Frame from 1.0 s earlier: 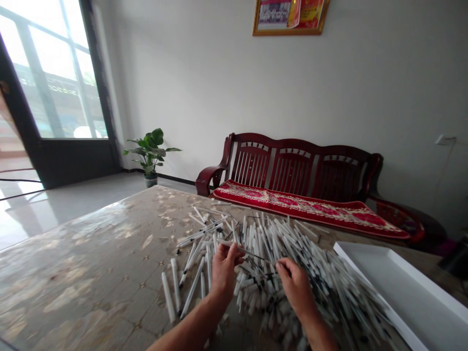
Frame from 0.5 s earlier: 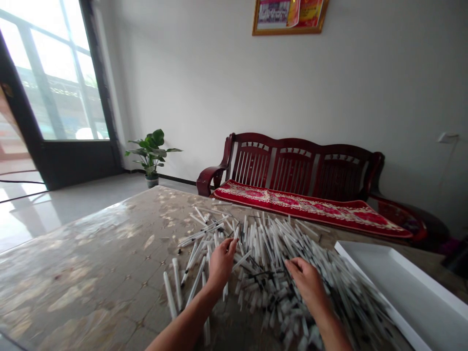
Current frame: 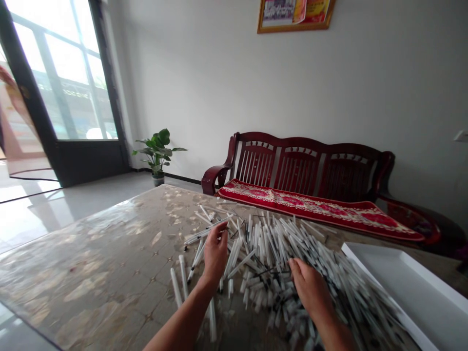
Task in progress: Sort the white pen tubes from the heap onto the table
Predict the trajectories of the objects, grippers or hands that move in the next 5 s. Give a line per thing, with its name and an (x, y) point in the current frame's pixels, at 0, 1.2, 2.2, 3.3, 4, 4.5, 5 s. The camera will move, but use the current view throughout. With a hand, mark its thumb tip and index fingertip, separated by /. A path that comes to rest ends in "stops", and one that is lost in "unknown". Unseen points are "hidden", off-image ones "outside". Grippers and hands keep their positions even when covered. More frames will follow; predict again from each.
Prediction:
bunch of thin black pen refills: (282, 274) (268, 271) (265, 272) stops
left hand: (227, 231)/(227, 225) (220, 228)/(224, 228) (228, 226)/(226, 221) (243, 233)/(245, 237) (238, 274)/(246, 252) (238, 233)/(242, 231) (230, 228)/(236, 231)
right hand: (292, 259)/(288, 272) (279, 267)/(273, 266) (277, 267)/(269, 269) (278, 266)/(271, 267) (274, 269)/(268, 269) stops

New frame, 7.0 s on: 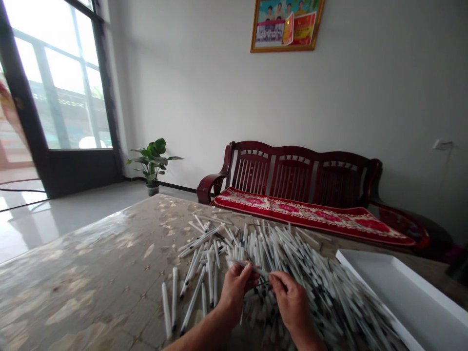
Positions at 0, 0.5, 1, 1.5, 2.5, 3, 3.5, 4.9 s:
bunch of thin black pen refills: (263, 285) (264, 285) (263, 284) (263, 284) (268, 285) (258, 285) (276, 283) (266, 283)
white pen tube: (243, 264) (243, 264) (242, 263) (244, 264) (263, 271) (247, 265) (269, 264) hidden
left hand: (254, 264)/(251, 267) (253, 264)/(250, 268) (252, 264)/(249, 267) (252, 264)/(249, 266) (268, 280)/(265, 288) (244, 255)/(246, 260) (263, 277)/(264, 285) (219, 248)/(228, 240)
right hand: (272, 275)/(268, 278) (271, 274)/(266, 280) (270, 274)/(267, 278) (270, 274)/(267, 275) (274, 270)/(268, 267) (264, 284)/(261, 289) (285, 265)/(281, 261) (278, 274)/(275, 277)

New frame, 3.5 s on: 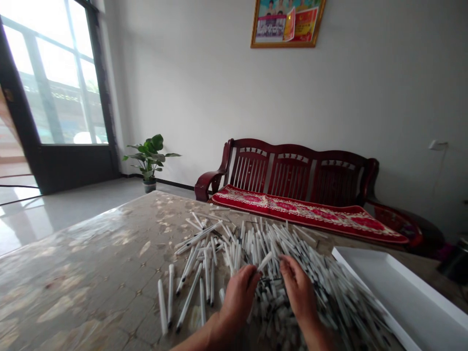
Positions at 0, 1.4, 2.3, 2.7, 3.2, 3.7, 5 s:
bunch of thin black pen refills: (272, 280) (263, 279) stops
left hand: (260, 273)/(261, 282) (216, 245)/(225, 237) (230, 244)/(229, 237) (238, 267)/(245, 261) (213, 239)/(213, 233) (205, 242)/(204, 237) (243, 257)/(244, 254)
right hand: (282, 262)/(278, 257) (274, 271)/(271, 273) (274, 270)/(271, 274) (274, 270)/(270, 272) (272, 271)/(270, 275) (271, 272)/(268, 277) (276, 264)/(270, 264)

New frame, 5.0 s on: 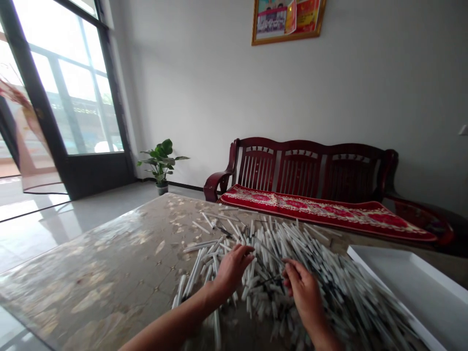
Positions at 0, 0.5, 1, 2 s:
white pen tube: (250, 254) (252, 260) (272, 267) (273, 271)
left hand: (253, 256)/(254, 252) (251, 247)/(252, 256) (268, 269)/(270, 273) (272, 277)/(273, 274)
right hand: (286, 263)/(281, 263) (276, 272)/(272, 274) (286, 265)/(282, 272) (281, 268)/(279, 269)

